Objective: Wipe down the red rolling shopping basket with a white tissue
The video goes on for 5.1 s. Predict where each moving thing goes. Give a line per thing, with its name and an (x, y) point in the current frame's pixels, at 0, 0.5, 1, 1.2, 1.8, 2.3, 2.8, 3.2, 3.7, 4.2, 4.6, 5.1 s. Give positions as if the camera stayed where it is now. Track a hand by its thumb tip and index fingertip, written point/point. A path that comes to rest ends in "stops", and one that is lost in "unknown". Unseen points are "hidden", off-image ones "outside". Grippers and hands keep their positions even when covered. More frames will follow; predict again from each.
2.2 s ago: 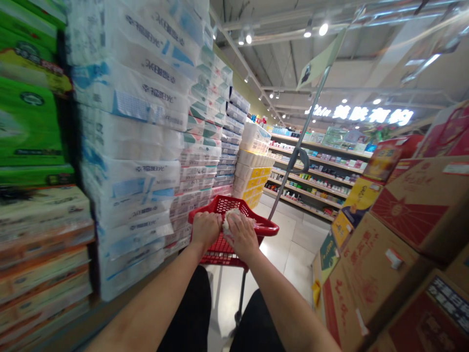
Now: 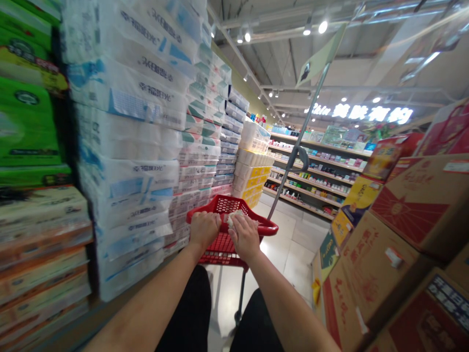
right hand: (231, 229)/(231, 218) (233, 222)/(230, 216) (233, 220)/(232, 215) (233, 229)/(230, 218) (228, 222)/(228, 215) (228, 234)/(224, 220) (222, 222)/(223, 216) (224, 227)/(221, 216) (226, 225)/(223, 216) (231, 215)/(233, 203) (225, 230)/(222, 219) (229, 221)/(225, 213)

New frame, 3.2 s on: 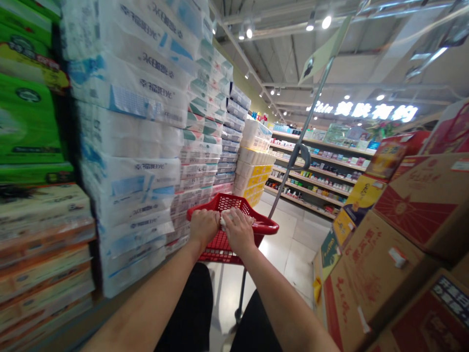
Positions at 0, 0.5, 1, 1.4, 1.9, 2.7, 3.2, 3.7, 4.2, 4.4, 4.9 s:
right hand: (226, 226)/(223, 214) (228, 224)/(224, 215) (233, 213)/(234, 201) (227, 229)/(224, 217) (231, 220)/(227, 211) (229, 224)/(226, 215) (230, 221)/(227, 214) (230, 215)/(230, 216) (227, 221)/(226, 213) (226, 229)/(225, 216) (230, 217)/(227, 212)

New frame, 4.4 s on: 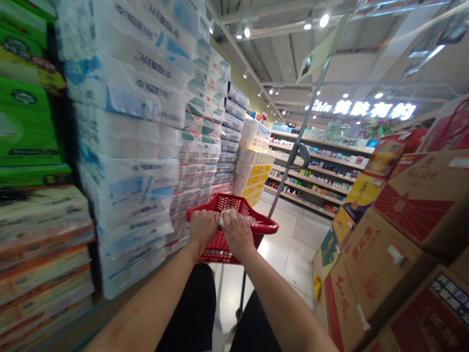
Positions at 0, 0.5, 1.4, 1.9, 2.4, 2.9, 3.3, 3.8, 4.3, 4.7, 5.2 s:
right hand: (226, 229)/(224, 216) (229, 217)/(226, 212) (231, 213)/(230, 212) (230, 216)/(229, 213) (229, 227)/(227, 217) (229, 227)/(227, 215) (231, 219)/(229, 212) (229, 227)/(227, 216) (230, 229)/(227, 218) (230, 221)/(228, 213) (229, 220)/(228, 214)

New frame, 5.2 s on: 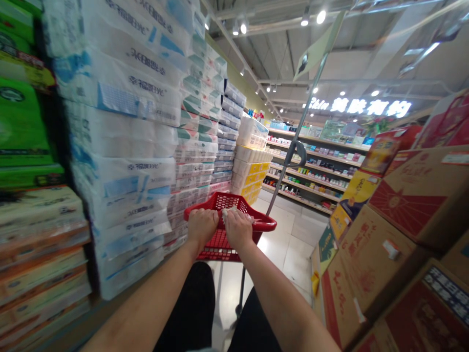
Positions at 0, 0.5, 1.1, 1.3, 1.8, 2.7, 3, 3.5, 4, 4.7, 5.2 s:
right hand: (227, 219)/(225, 213) (226, 227)/(224, 215) (226, 228)/(223, 216) (226, 220)/(225, 212) (226, 227)/(224, 215) (226, 220)/(225, 213) (226, 229)/(224, 215) (226, 223)/(225, 214) (227, 230)/(224, 217) (227, 225)/(225, 214) (227, 223)/(226, 216)

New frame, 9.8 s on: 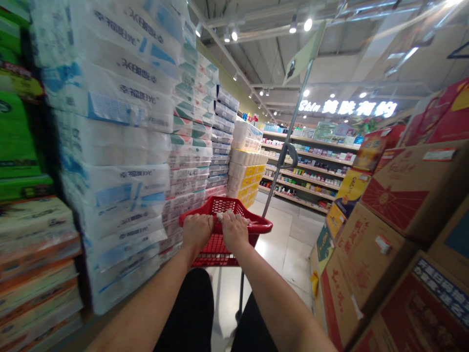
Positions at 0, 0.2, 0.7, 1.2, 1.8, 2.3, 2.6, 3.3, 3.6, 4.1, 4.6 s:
white tissue: (222, 216) (223, 215) (223, 215) (222, 218) (234, 208) (239, 209) (239, 209) (226, 213) (231, 215) (227, 224) (221, 220)
red rolling shopping basket: (218, 230) (218, 230) (218, 230) (218, 230) (226, 218) (231, 213) (230, 215) (216, 230) (219, 233) (216, 234) (212, 229)
left hand: (213, 218)/(210, 225) (213, 218)/(210, 224) (213, 218)/(211, 225) (213, 219)/(210, 226) (212, 214)/(210, 220) (218, 214)/(218, 218) (218, 213)/(216, 218) (204, 215)/(202, 223) (208, 218)/(206, 225) (209, 220)/(208, 227) (202, 218)/(200, 225)
right hand: (225, 221)/(222, 217) (224, 219)/(223, 217) (226, 221)/(224, 218) (225, 223)/(224, 219) (236, 208)/(235, 213) (241, 211)/(237, 208) (240, 210)/(238, 210) (229, 215)/(228, 215) (234, 218)/(234, 217) (231, 231)/(227, 222) (222, 228)/(216, 219)

